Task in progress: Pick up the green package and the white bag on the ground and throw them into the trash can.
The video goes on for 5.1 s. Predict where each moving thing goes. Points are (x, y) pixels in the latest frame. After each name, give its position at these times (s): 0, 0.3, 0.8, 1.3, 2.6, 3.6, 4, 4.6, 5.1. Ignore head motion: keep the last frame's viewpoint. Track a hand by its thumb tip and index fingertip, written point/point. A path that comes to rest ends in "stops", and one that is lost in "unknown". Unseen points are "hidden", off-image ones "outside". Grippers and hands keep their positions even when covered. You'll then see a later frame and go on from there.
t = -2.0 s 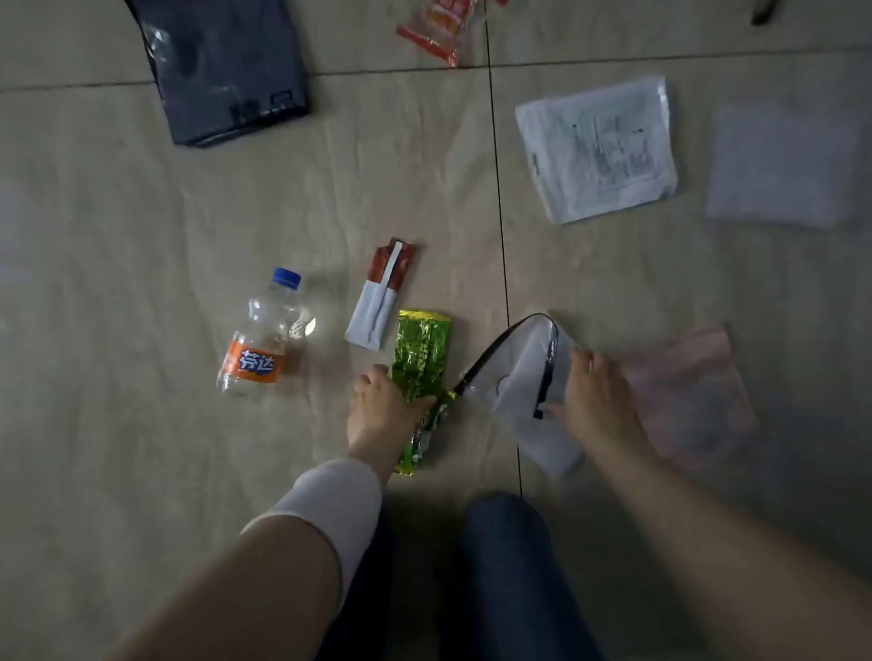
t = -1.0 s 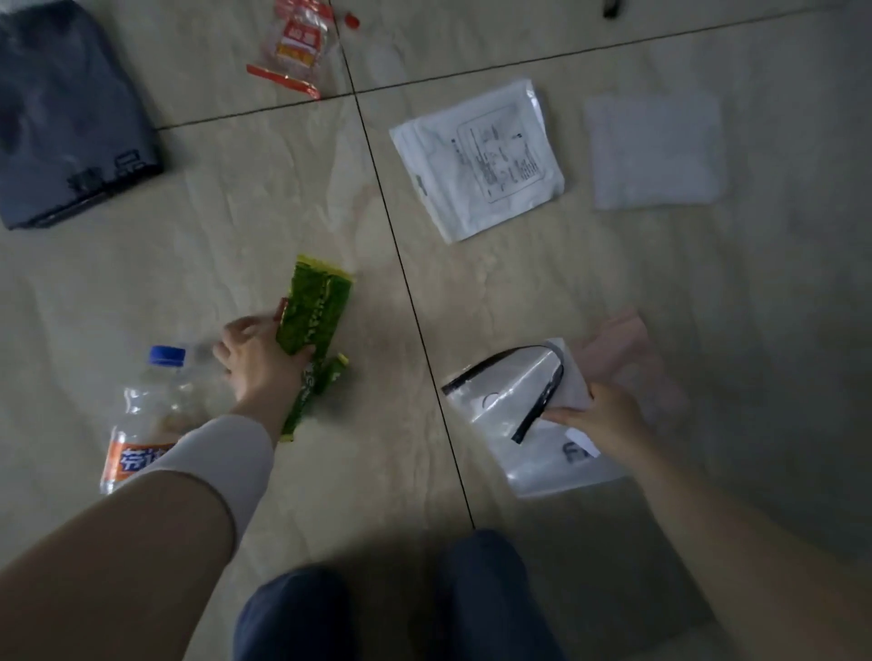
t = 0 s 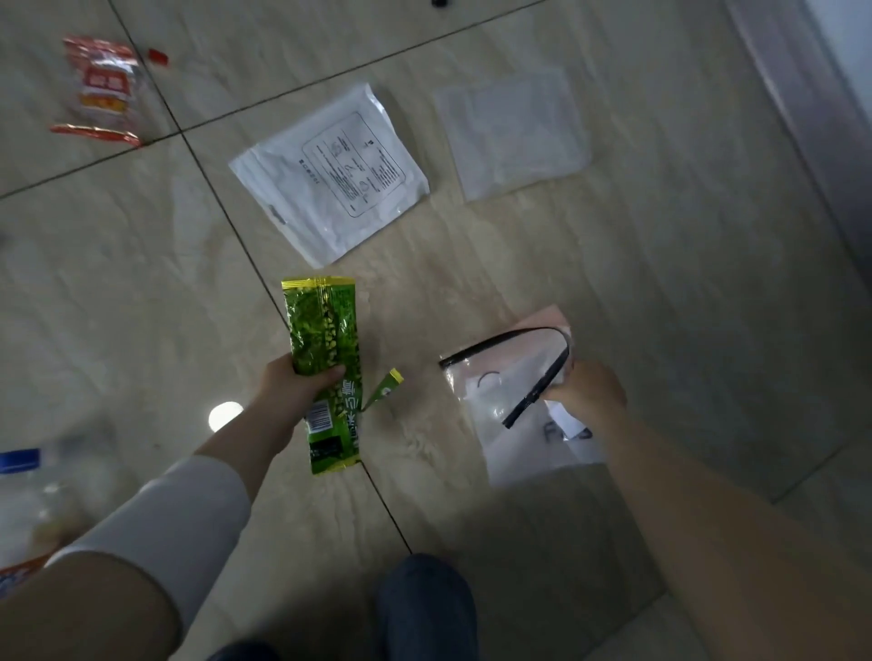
green snack wrapper: (327, 373) (231, 426) hidden hidden hidden hidden hidden outside hidden
white bag with black zip strip: (522, 406) (520, 422) outside hidden hidden hidden hidden outside hidden
pink plastic bag: (542, 331) (591, 329) (449, 286) hidden hidden hidden hidden hidden hidden
left hand: (345, 371)/(333, 358) (271, 406)/(255, 395) unknown
right hand: (539, 392)/(558, 377) (522, 406)/(559, 395) outside/(268, 545) unknown

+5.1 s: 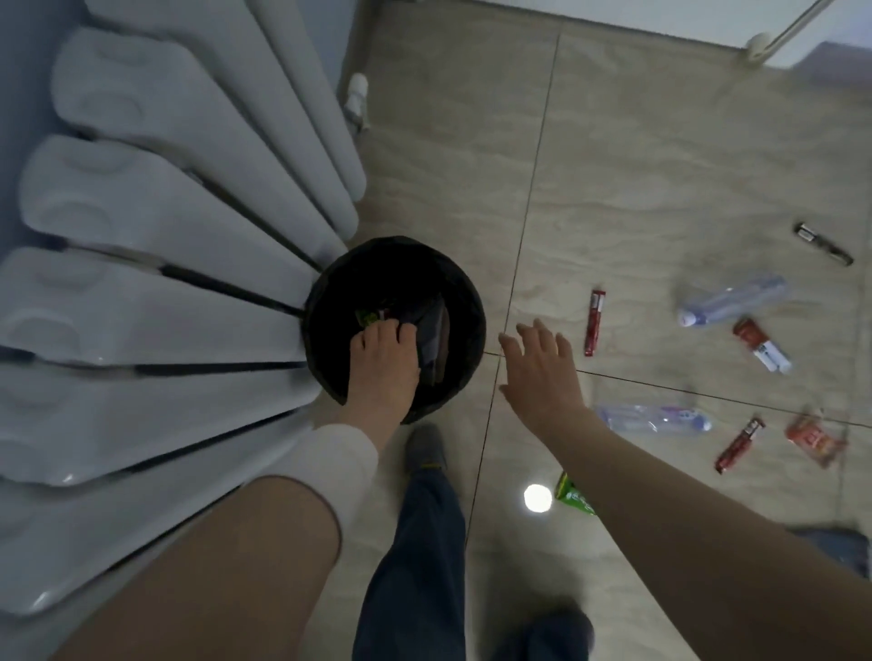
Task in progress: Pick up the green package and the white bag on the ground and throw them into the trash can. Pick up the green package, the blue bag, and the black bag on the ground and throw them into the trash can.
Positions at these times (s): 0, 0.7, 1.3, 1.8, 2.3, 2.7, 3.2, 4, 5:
green snack wrapper: (574, 493) (574, 493) (574, 493) (587, 503) (745, 570) (798, 555) (786, 523) outside outside
light blue pouch: (716, 556) (716, 556) (716, 556) (706, 550) (834, 619) (846, 602) (810, 577) outside outside
black plastic bag: (819, 569) (819, 569) (819, 569) (819, 569) (819, 569) (806, 561) (762, 580) outside outside
left hand: (414, 357)/(407, 320) outside/(691, 643) (678, 580)/(669, 535) (604, 516)/(600, 500) (769, 581)/(756, 561) (829, 563)/(810, 544) (812, 530)/(799, 508) outside outside
right hand: (503, 374)/(504, 324) outside (783, 657)/(827, 634) (705, 559)/(745, 561) (848, 624)/(852, 625) (868, 607)/outside (835, 584)/(843, 582) outside outside

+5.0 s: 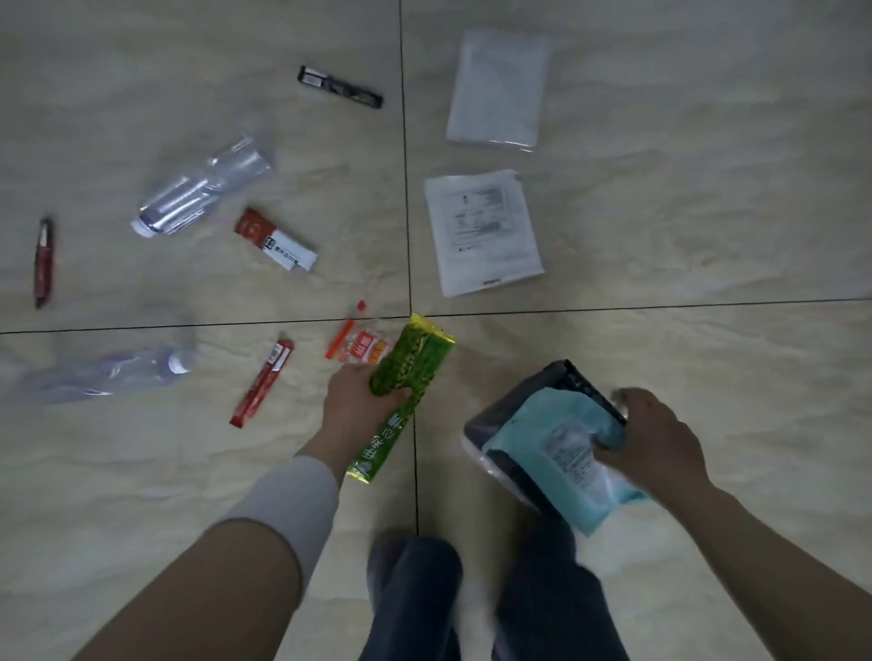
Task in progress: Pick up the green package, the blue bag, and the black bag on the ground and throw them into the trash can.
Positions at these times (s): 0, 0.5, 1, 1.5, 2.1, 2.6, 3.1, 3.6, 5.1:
green snack wrapper: (399, 395) (369, 349) (272, 391) (237, 398) (110, 384) (137, 378) outside outside outside
light blue pouch: (565, 454) (501, 372) (431, 357) (367, 365) (226, 336) (245, 327) (72, 272) outside outside
black plastic bag: (525, 429) (492, 402) (434, 383) (395, 395) (287, 368) (304, 367) (200, 349) outside outside
clear and orange snack wrapper: (358, 343) (397, 362) hidden hidden hidden hidden outside outside outside
red stick packet: (262, 382) (262, 382) (262, 382) (245, 383) (140, 363) (140, 342) hidden hidden hidden
transparent water bottle: (109, 375) (109, 375) (109, 375) (109, 375) (109, 375) (156, 337) outside hidden hidden
left hand: (408, 390)/(395, 379) (380, 356)/(354, 325) (288, 389)/(274, 373) (245, 388)/(242, 381) (121, 386)/(116, 362) (151, 376)/(130, 350) outside outside outside
right hand: (587, 443)/(610, 394) (519, 358)/(525, 320) (449, 337)/(441, 296) (377, 341)/(369, 305) (250, 315)/(241, 281) (268, 307)/(265, 282) (128, 276)/(168, 261) outside outside

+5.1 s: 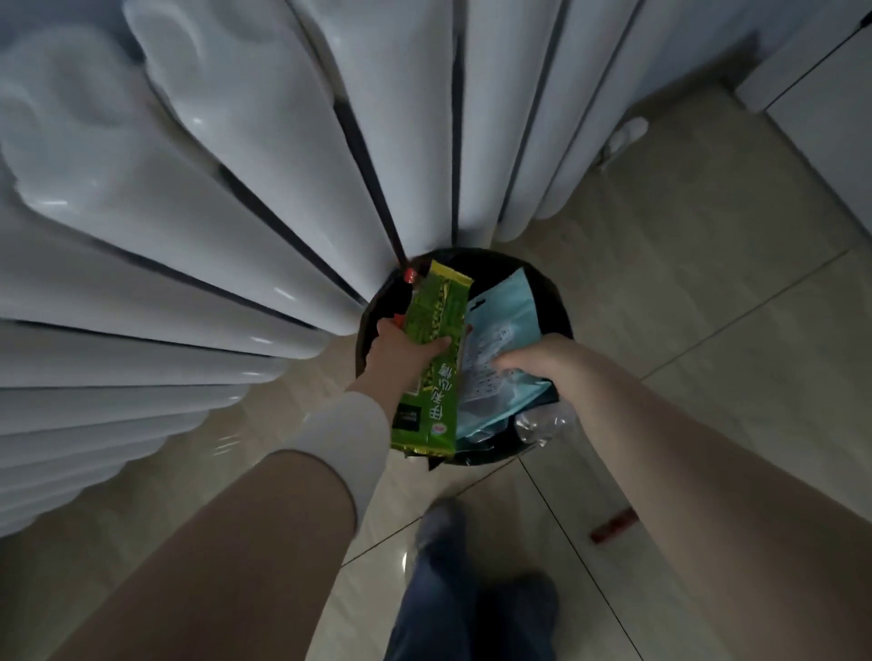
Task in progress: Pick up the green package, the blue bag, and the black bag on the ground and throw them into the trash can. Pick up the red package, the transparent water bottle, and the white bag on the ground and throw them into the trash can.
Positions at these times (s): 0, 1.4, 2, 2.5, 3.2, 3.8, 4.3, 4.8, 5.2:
green snack wrapper: (432, 358) (615, 493) hidden hidden hidden hidden hidden hidden hidden
light blue pouch: (496, 354) (580, 488) hidden hidden hidden hidden hidden hidden hidden
red stick packet: (614, 525) (614, 525) (614, 525) (626, 534) (772, 614) outside outside outside outside
left hand: (453, 338)/(407, 327) outside (666, 568)/(639, 534) (633, 538)/(622, 523) (769, 604)/(788, 621) outside outside outside outside
right hand: (486, 363)/(516, 357) outside outside outside outside outside outside outside outside

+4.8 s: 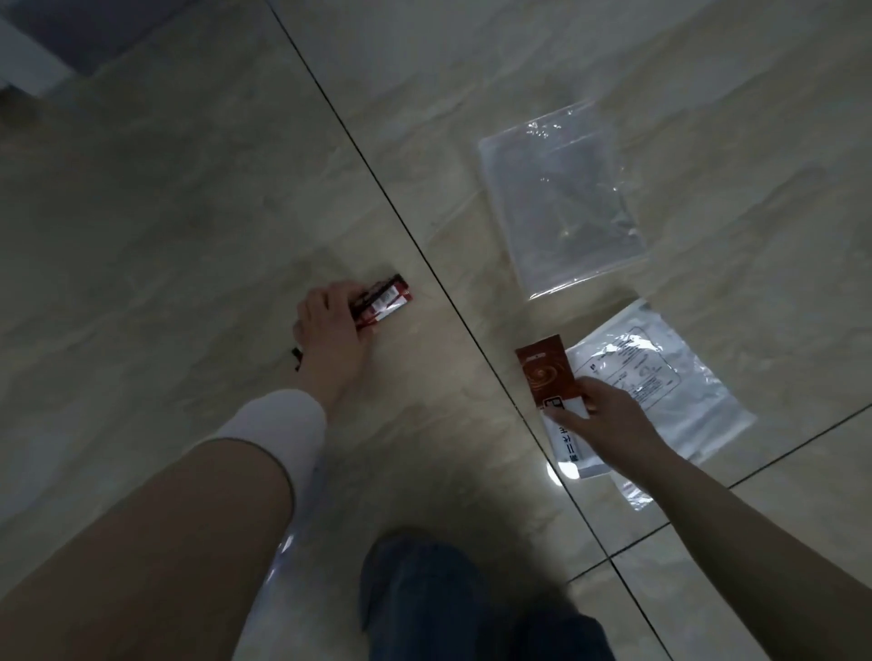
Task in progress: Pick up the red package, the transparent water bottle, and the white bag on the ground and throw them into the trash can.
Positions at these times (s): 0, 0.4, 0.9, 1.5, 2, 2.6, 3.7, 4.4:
red stick packet: (375, 307) (389, 324) (461, 304) (469, 229) (386, 214) (322, 301) (245, 578) outside
brown and white sachet: (559, 402) (630, 397) (625, 382) (697, 298) (583, 200) (542, 220) (303, 357) (234, 423)
black stick packet: (352, 316) (379, 299) (450, 273) (454, 163) (361, 174) (285, 277) hidden hidden
white printed pouch: (654, 395) (654, 395) (619, 401) (665, 328) (566, 242) (538, 259) (328, 382) (282, 461)
clear plastic bag: (561, 199) (561, 199) (561, 199) (561, 199) (561, 199) (513, 159) (235, 323) (136, 388)
transparent water bottle: (283, 545) (283, 545) hidden hidden hidden hidden (260, 527) (184, 659)
left hand: (369, 326)/(351, 289) (402, 311)/(403, 300) (475, 284)/(485, 287) (482, 193)/(506, 200) (391, 188)/(407, 186) (321, 275)/(331, 271) (182, 547)/(257, 533) outside
right hand: (541, 407)/(546, 396) (617, 408)/(632, 397) (624, 398)/(681, 342) (685, 312)/(714, 288) (568, 206)/(606, 198) (534, 231)/(576, 201) (298, 381)/(309, 334) (230, 457)/(256, 410)

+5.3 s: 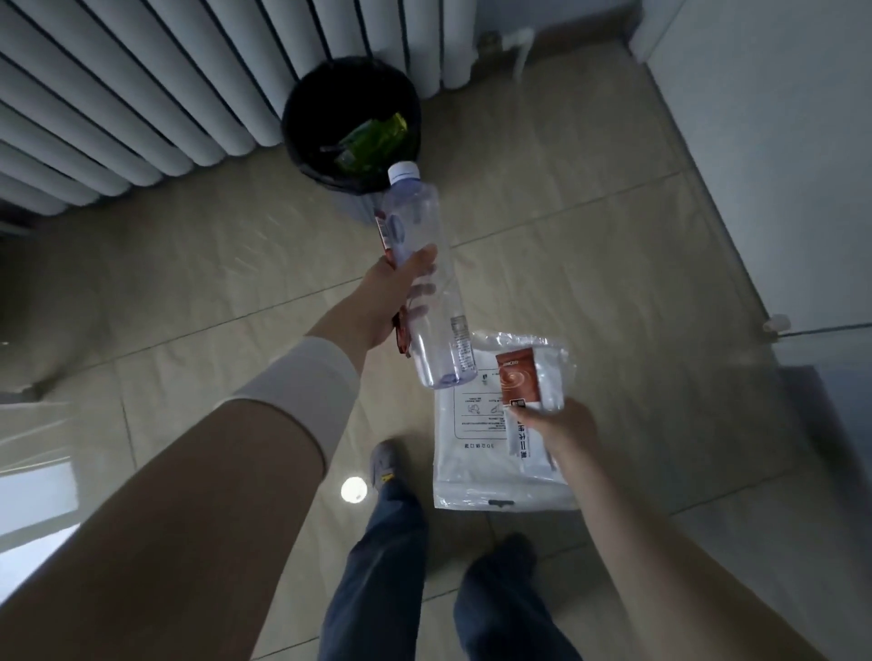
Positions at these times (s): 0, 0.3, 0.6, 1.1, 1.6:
red stick packet: (394, 286) (310, 188) (279, 93) (264, 46) (317, 125)
brown and white sachet: (523, 401) (466, 307) (434, 201) (404, 67) (381, 106)
white printed pouch: (500, 428) (440, 338) (410, 230) (383, 94) (370, 136)
clear plastic bag: (525, 343) (462, 247) (426, 144) (393, 18) (377, 76)
transparent water bottle: (428, 277) (345, 175) (312, 87) (292, 46) (334, 128)
left hand: (435, 248)/(436, 260) (352, 142)/(354, 153) (323, 59)/(324, 67) (307, 18)/(305, 37) (337, 92)/(330, 124)
right hand: (505, 404)/(530, 414) (442, 309)/(468, 322) (414, 203)/(443, 214) (386, 73)/(408, 77) (367, 106)/(395, 109)

